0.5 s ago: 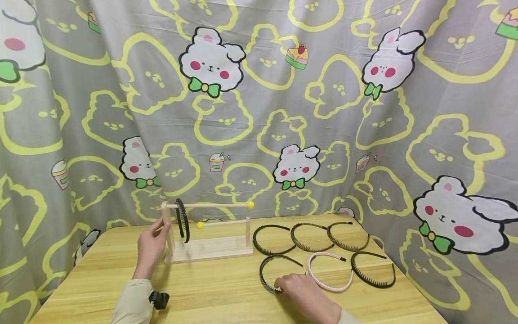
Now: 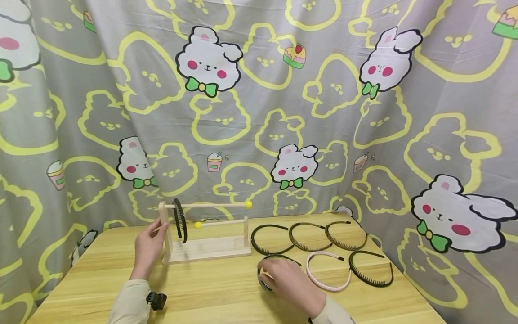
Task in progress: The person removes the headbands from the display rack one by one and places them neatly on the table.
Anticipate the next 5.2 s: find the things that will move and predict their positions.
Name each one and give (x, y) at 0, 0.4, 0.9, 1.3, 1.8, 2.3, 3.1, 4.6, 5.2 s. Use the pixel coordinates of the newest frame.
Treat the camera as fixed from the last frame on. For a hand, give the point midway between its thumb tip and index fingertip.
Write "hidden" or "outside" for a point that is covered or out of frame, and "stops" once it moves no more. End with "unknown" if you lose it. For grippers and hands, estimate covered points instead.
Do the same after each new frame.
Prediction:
black toothed headband: (180, 221) (180, 221) (180, 221) (180, 221) (180, 220) (181, 223) (200, 216) (245, 215) (256, 214)
right hand: (259, 276) (226, 236) (195, 215) (183, 212) (178, 214) (180, 215) (202, 214) (251, 213) (265, 212)

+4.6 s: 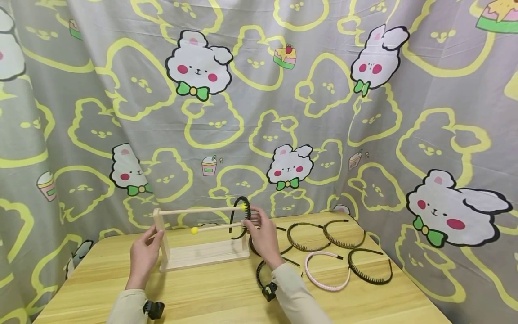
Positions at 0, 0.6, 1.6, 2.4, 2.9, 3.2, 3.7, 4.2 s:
black toothed headband: (240, 218) (252, 216) (256, 208) (269, 212) (249, 226) (229, 250) (216, 274) (221, 278)
right hand: (246, 215) (260, 214) (271, 207) (275, 214) (248, 238) (221, 268) (202, 297) (208, 299)

